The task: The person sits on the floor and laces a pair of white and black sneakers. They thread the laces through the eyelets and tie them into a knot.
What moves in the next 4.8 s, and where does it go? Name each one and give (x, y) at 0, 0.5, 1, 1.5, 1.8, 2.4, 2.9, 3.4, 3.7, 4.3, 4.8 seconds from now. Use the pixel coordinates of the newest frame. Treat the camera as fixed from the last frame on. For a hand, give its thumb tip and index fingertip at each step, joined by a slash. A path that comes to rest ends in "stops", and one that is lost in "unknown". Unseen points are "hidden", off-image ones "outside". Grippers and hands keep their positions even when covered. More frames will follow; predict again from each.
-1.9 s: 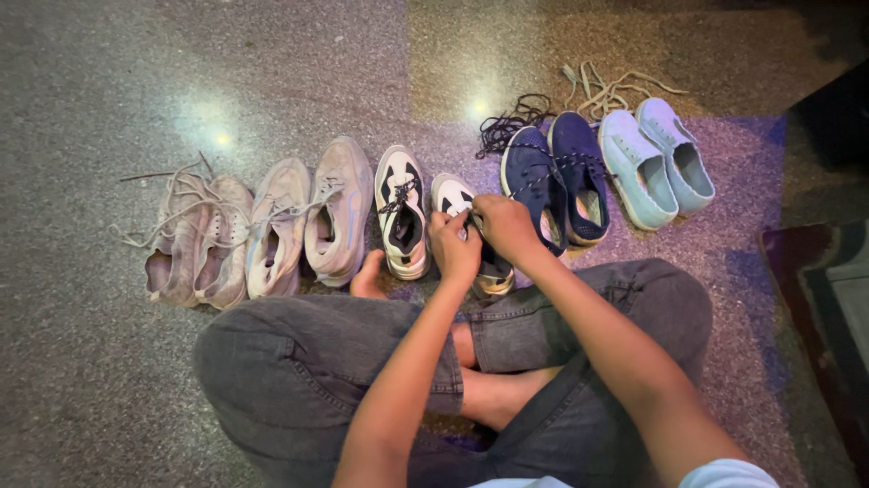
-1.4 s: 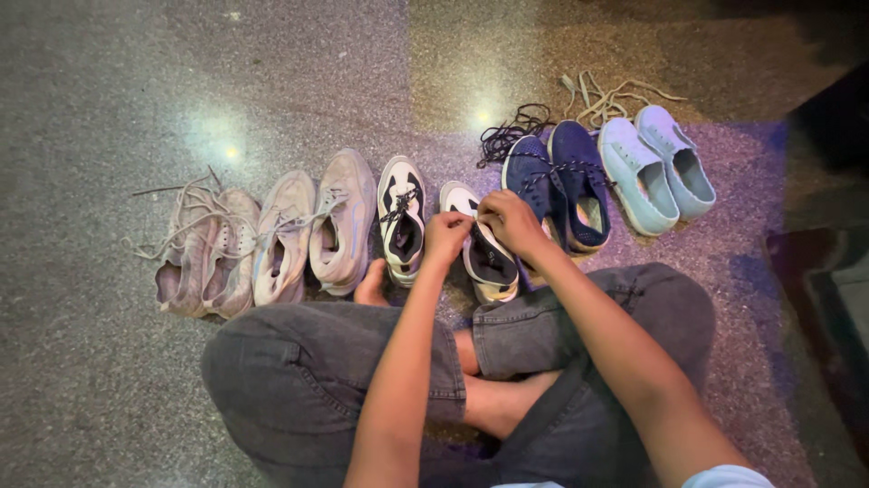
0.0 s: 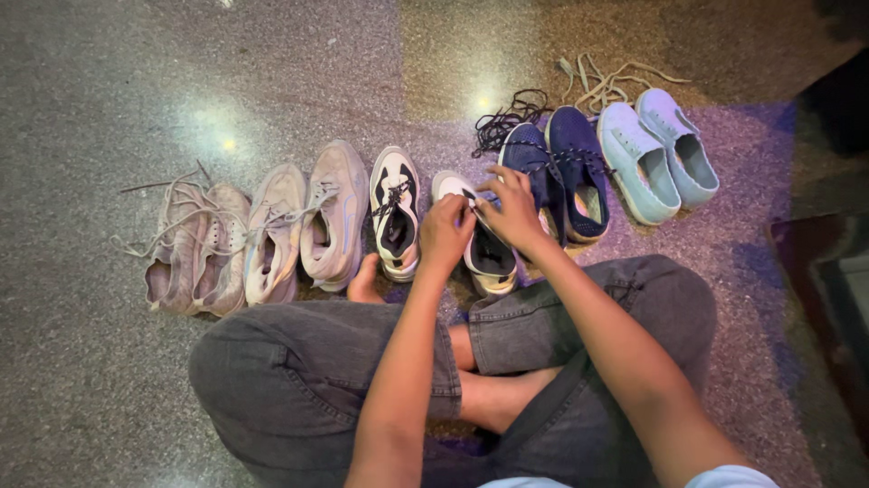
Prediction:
black speckled shoelace: (471, 202) (472, 200) (485, 168) (495, 199) (493, 198) (489, 216) stops
left hand: (471, 209)/(467, 205) (467, 183)/(462, 179) (476, 121)/(468, 117) (468, 231)/(443, 214) (461, 240)/(452, 223) (477, 222)/(477, 207) (484, 207)/(480, 206) stops
right hand: (480, 205)/(481, 192) (474, 215)/(471, 200) (478, 180)/(477, 162) (551, 119)/(549, 119) (530, 130)/(523, 135) (491, 211)/(493, 208) (502, 206)/(503, 201) (500, 206)/(504, 204) (499, 205)/(503, 204) (493, 206)/(499, 207) (495, 205)/(501, 197)

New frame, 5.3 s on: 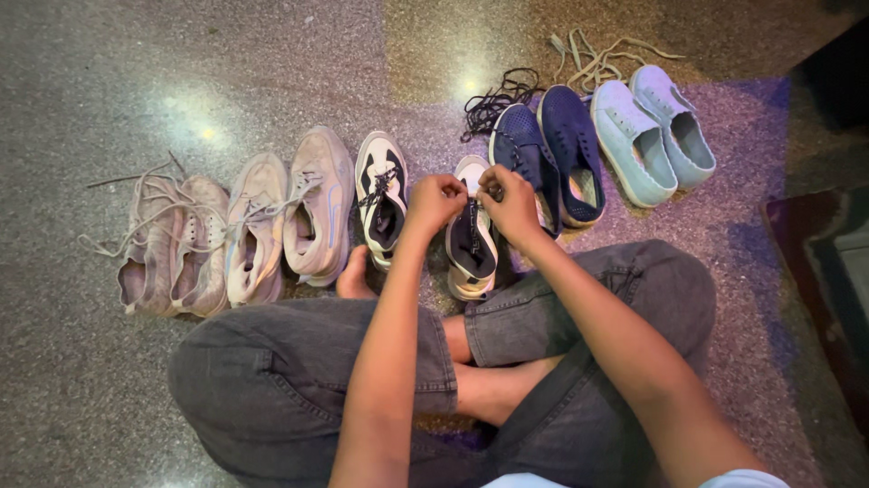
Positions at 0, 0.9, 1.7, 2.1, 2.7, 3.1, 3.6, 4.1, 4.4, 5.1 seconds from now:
white and black sneaker: (471, 229) (475, 224) (474, 226) (477, 227) (475, 228) (465, 234) (457, 247) (457, 247) (454, 230) (472, 217)
black speckled shoelace: (471, 201) (476, 194) (475, 196) (474, 195) (443, 137) (400, 128) (335, 121) (491, 180) (488, 184) (460, 186)
left hand: (464, 196)/(462, 192) (471, 196)/(469, 191) (473, 196)/(465, 188) (463, 192)/(462, 188) (389, 90)/(399, 78) (321, 46)/(322, 49) outside (492, 162)/(483, 147) (459, 228)/(430, 216) (451, 192)/(447, 187)
right hand: (481, 195)/(485, 182) (481, 194)/(487, 184) (482, 198)/(487, 192) (482, 199)/(481, 186) (469, 198)/(471, 189) (464, 213)/(463, 202) (466, 214)/(466, 208) (508, 153)/(495, 141) (636, 54)/(633, 69) (472, 177)/(467, 168)

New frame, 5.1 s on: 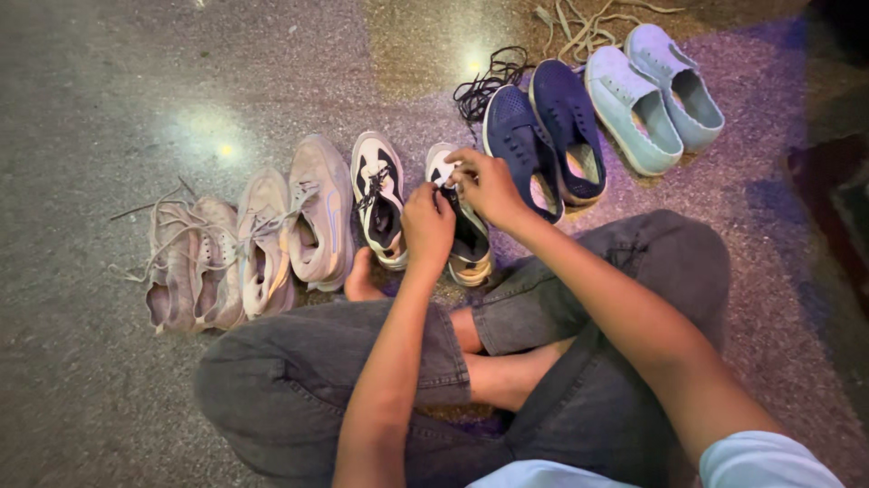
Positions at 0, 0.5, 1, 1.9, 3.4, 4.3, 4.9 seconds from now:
white and black sneaker: (459, 217) (462, 222) (462, 223) (459, 224) (454, 236) (457, 229) (451, 236)
black speckled shoelace: (445, 186) (440, 195) (442, 195) (441, 195) (440, 212) (427, 194) (424, 200)
left hand: (437, 193)/(433, 188) (431, 198)/(431, 195) (435, 197)/(435, 196) (429, 192)/(437, 190) (444, 203)/(425, 203) (410, 172)/(412, 186) (382, 154)/(385, 147)
right hand: (457, 176)/(451, 167) (449, 195)/(457, 191) (450, 197)/(458, 196) (448, 198)/(455, 195) (452, 219)/(451, 189) (463, 219)/(459, 190) (439, 199)/(431, 221)

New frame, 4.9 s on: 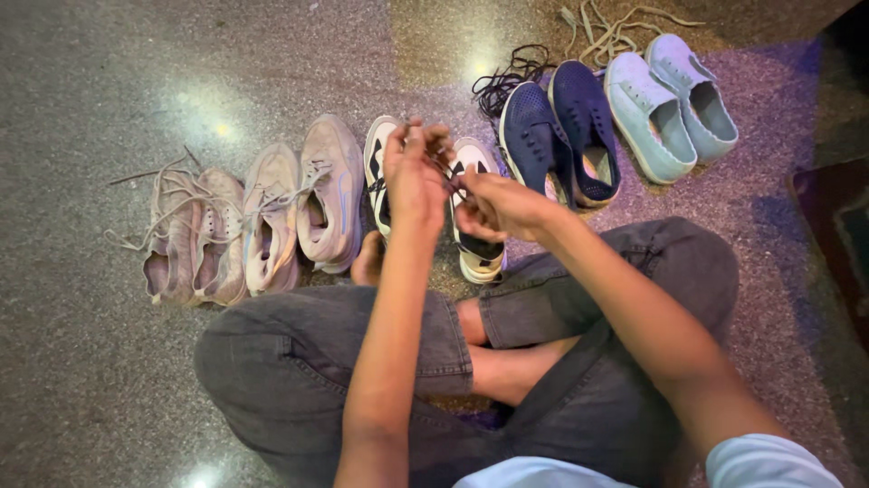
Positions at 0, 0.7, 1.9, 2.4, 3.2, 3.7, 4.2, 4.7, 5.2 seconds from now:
white and black sneaker: (478, 214) (478, 214) (477, 206) (473, 201) (475, 199) (475, 200) (475, 197) stops
black speckled shoelace: (451, 180) (484, 148) (484, 169) (480, 177) (483, 176) (483, 178) (483, 174) stops
left hand: (414, 130)/(417, 124) (483, 148)/(479, 131) (478, 167)/(470, 165) (473, 177)/(468, 177) (473, 182)/(474, 178) (480, 185)/(474, 178) (475, 180)/(472, 181) stops
right hand: (466, 180)/(456, 202) (491, 134)/(492, 162) (478, 208)/(489, 186) (491, 186)/(490, 177) (492, 187)/(490, 181) (495, 187)/(490, 181) (491, 187)/(489, 178) (490, 171)/(491, 172) (488, 173)/(487, 169)

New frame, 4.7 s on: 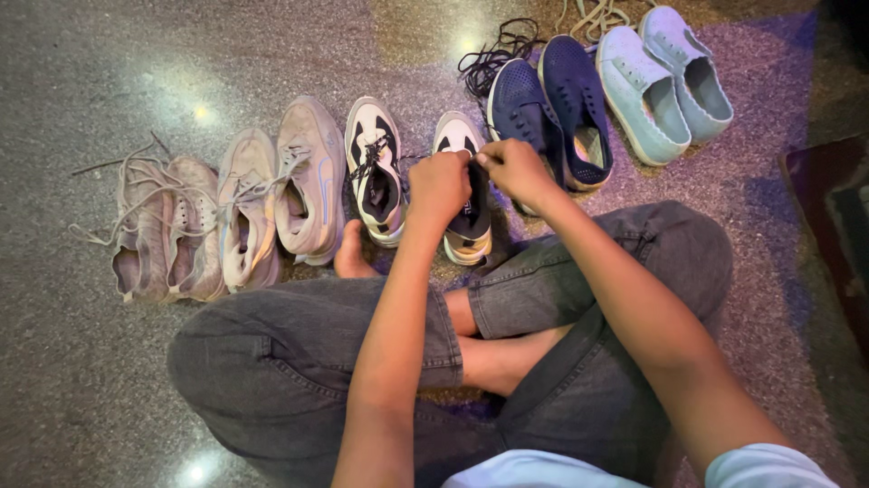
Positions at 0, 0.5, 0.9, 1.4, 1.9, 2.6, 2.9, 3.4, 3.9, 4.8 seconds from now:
white and black sneaker: (463, 190) (468, 186) (469, 189) (458, 200) (461, 206) (452, 195) (450, 203) (452, 215) (452, 215) (453, 196)
black speckled shoelace: (472, 160) (471, 160) (471, 164) (539, 128) (614, 167) (470, 167) (470, 172) (487, 164) (480, 164) (453, 167)
left hand: (464, 168)/(463, 167) (464, 165)/(463, 164) (471, 167)/(464, 158) (445, 181)/(448, 148) (448, 182)/(436, 157) (442, 182)/(439, 170) (440, 182)/(436, 168) (467, 131)/(493, 144) (477, 149)/(465, 128) (451, 176)/(442, 176)
right hand: (482, 161)/(482, 161) (479, 163)/(478, 158) (476, 162)/(477, 167) (688, 51)/(681, 56) (856, 142)/(851, 145) (475, 120)/(475, 105) (480, 140)/(473, 124) (499, 158)/(498, 159) (496, 144)/(491, 142) (456, 168)/(462, 163)

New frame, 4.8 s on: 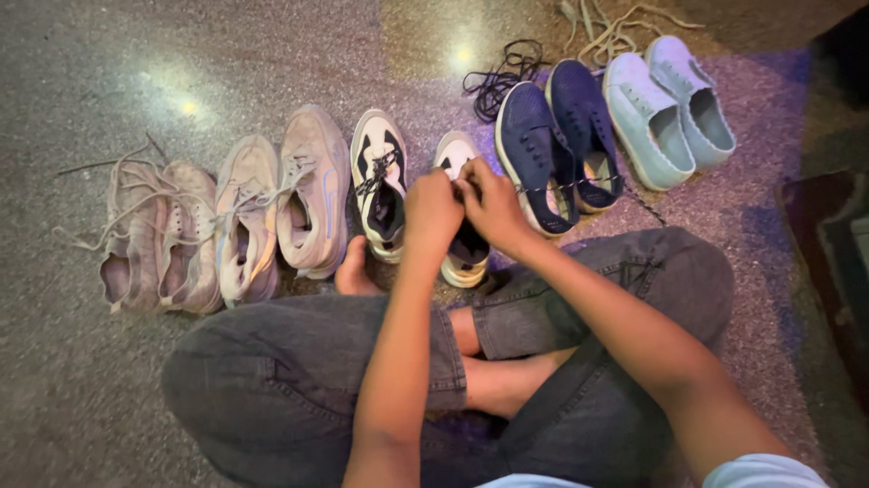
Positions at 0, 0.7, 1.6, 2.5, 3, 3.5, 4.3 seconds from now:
black speckled shoelace: (458, 182) (459, 184) (461, 185) (458, 184) (462, 181) (421, 168) (460, 197)
left hand: (454, 190)/(445, 189) (453, 185)/(450, 182) (460, 187)/(459, 180) (449, 187)/(460, 179) (453, 183)/(455, 179) (372, 138)/(376, 135) (438, 201)/(432, 200)
right hand: (461, 183)/(467, 178) (470, 185)/(476, 184) (470, 187)/(476, 184) (466, 187)/(475, 183) (466, 188)/(472, 184) (465, 207)/(472, 184) (476, 188)/(480, 187)

